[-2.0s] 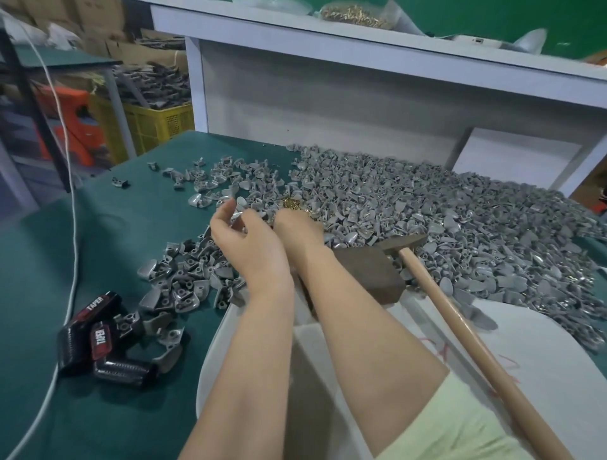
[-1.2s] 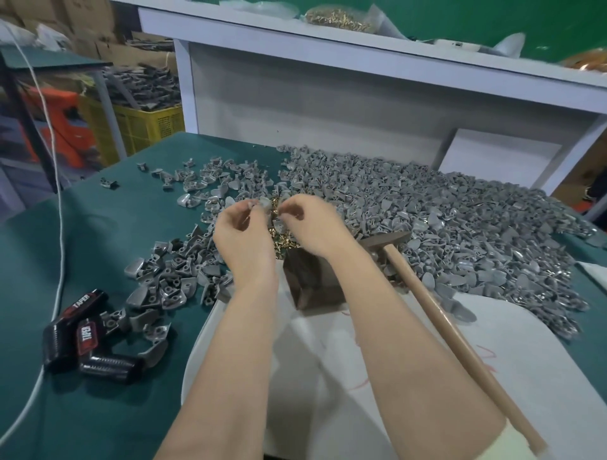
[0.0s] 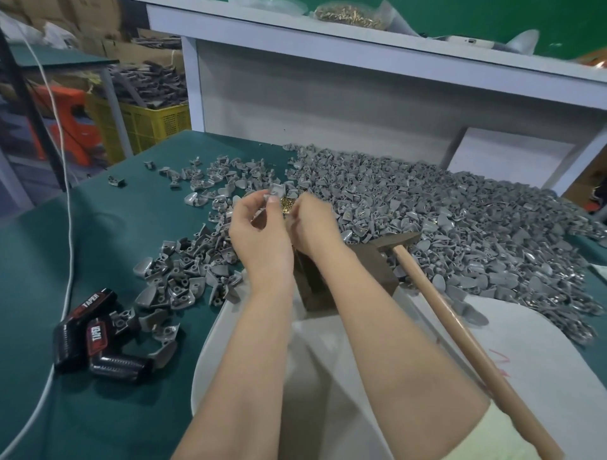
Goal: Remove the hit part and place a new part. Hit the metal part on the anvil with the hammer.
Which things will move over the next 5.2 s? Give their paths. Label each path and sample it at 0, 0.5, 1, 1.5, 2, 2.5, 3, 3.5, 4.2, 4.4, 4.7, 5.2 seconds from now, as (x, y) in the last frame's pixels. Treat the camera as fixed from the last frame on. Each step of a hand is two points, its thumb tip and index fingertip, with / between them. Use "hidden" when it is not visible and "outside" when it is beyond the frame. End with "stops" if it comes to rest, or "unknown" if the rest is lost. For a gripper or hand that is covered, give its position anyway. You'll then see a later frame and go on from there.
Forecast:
wooden-handled hammer: (455, 325) (455, 325) (455, 325) (455, 325) (455, 325) (455, 325) (455, 325) (455, 325) (444, 257) (427, 279) (425, 278) (434, 254)
small grey metal part: (277, 192) (368, 265) (375, 242) (362, 265) (360, 263) (362, 266) (360, 263) (362, 262) (356, 261) stops
left hand: (271, 196)/(273, 193) (359, 257)/(358, 254) (372, 242)/(378, 245) (355, 263)/(358, 261) (361, 262)/(357, 263) (359, 262)/(360, 265) (362, 259)/(358, 262) (358, 260)/(359, 265) (348, 255)/(347, 261) stops
right hand: (289, 214)/(292, 216) (386, 254)/(377, 240) (376, 245)/(375, 238) (370, 259)/(367, 260) (369, 257)/(364, 256) (364, 259)/(363, 262) (370, 254)/(365, 253) (372, 254)/(365, 252) (431, 261)/(433, 218) (412, 281)/(399, 237) (410, 280)/(395, 235) (418, 258)/(414, 218)

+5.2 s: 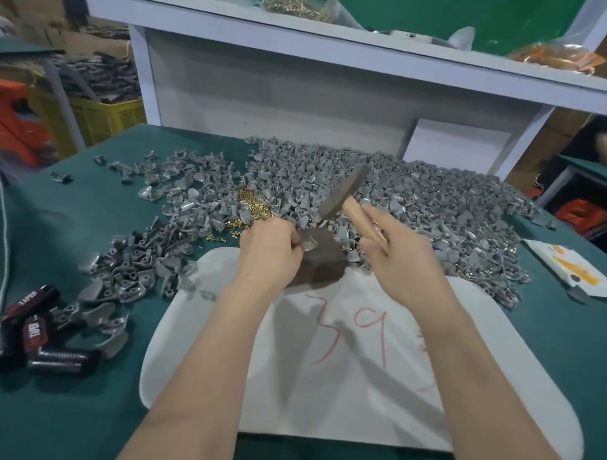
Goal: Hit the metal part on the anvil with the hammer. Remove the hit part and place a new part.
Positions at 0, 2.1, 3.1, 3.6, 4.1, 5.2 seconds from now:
wooden-handled hammer: (370, 230) hidden (403, 306) stops
small grey metal part: hidden (295, 199) (268, 155) (268, 157) (267, 172) (294, 237)
left hand: (299, 240)/(301, 246) (293, 207)/(295, 195) (264, 158)/(267, 149) (268, 159)/(271, 150) (277, 175)/(270, 158) (281, 234)/(289, 222)
right hand: (363, 237)/(359, 200) (295, 206)/(298, 189) unknown

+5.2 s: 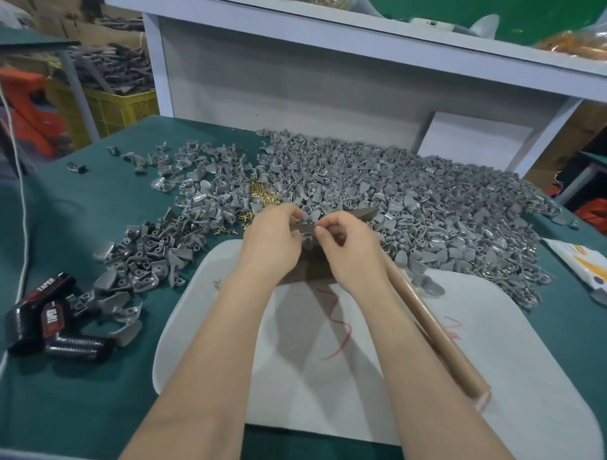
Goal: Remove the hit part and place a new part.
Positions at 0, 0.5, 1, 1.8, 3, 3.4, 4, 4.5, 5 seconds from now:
left hand: (293, 228)/(302, 216) (307, 239)/(311, 229) (306, 234)/(307, 235) (304, 234)/(305, 234) (305, 237)/(307, 239) stops
right hand: (318, 228)/(314, 227) (319, 233)/(315, 231) (313, 233)/(309, 234) (317, 231)/(313, 234) (338, 225)/(332, 218) (310, 232)/(305, 231) (314, 234)/(312, 234) (314, 233)/(311, 235) (317, 228)/(312, 230)

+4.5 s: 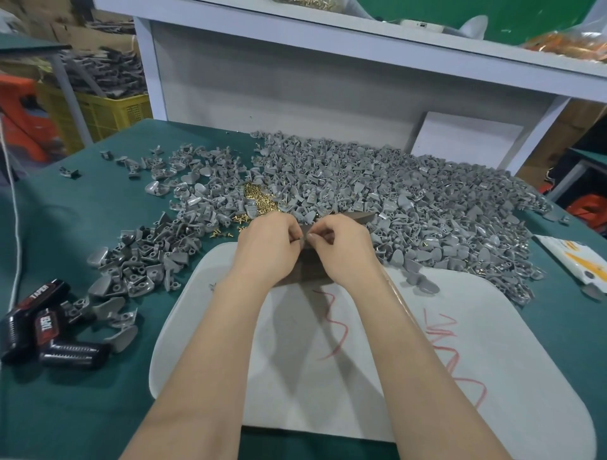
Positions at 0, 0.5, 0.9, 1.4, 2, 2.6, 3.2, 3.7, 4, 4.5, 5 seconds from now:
wooden-handled hammer: (396, 296) (396, 296) (396, 296) (396, 296) (396, 296) (396, 296) (396, 296) (396, 296) (396, 296) (396, 296) (379, 233)
right hand: (309, 234)/(306, 236) (312, 229)/(307, 231) (310, 232)/(309, 233) (321, 228)/(309, 228) (307, 240)/(303, 237) (306, 234)/(304, 238) (311, 232)/(306, 233) (308, 232)/(305, 235) (309, 234)/(305, 236) (316, 227)/(308, 229) (372, 238)/(373, 241)

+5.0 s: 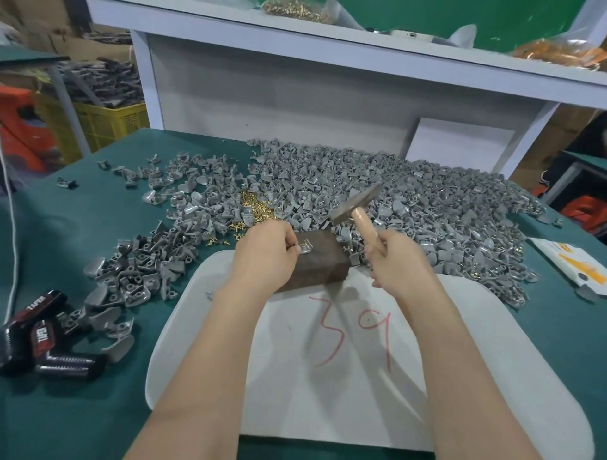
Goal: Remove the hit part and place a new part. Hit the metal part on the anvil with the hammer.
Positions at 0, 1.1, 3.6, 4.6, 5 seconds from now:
wooden-handled hammer: (374, 239) (359, 260) (415, 314) stops
small grey metal part: hidden hidden (298, 216) (197, 165) (191, 174)
left hand: (297, 243)/(297, 246) (299, 245)/(295, 244) (292, 219)/(293, 204) (192, 171)/(190, 165) (186, 178)/(187, 171)
right hand: (367, 243)/(368, 246) (348, 260)/(319, 221) (301, 228)/(291, 222) (227, 231)/(223, 233) (214, 223)/(215, 233)

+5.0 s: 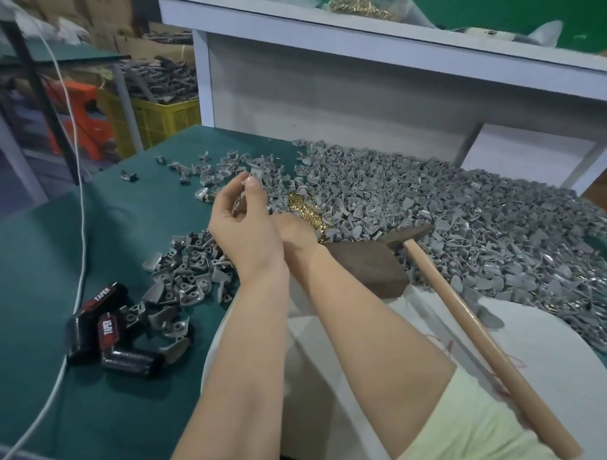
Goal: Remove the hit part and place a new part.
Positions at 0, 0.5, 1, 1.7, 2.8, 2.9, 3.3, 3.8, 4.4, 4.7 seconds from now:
wooden-handled hammer: (469, 322) (469, 322) (469, 322) (469, 322) (469, 322) (469, 322) (469, 322) (469, 322) (469, 322) (407, 242)
small grey metal part: (254, 176) (277, 177) (283, 179) (367, 261) (365, 261) (368, 261) (365, 260) (364, 259) (362, 259) (370, 260)
left hand: (249, 181)/(250, 174) (271, 182)/(273, 173) (277, 184)/(277, 179) (358, 251)/(361, 255) (359, 254)/(361, 260) (359, 254)/(361, 260) (357, 255)/(362, 262) (362, 255)/(360, 258) (359, 254)/(357, 258) (358, 255)/(362, 262)
right hand: (264, 225)/(264, 235) (270, 222)/(269, 226) (279, 219)/(282, 231) (370, 251)/(368, 250) (371, 253)/(365, 253) (378, 249)/(369, 243) (371, 253)/(366, 247) (371, 252)/(369, 253) (371, 246)/(365, 249) (405, 238)/(403, 230)

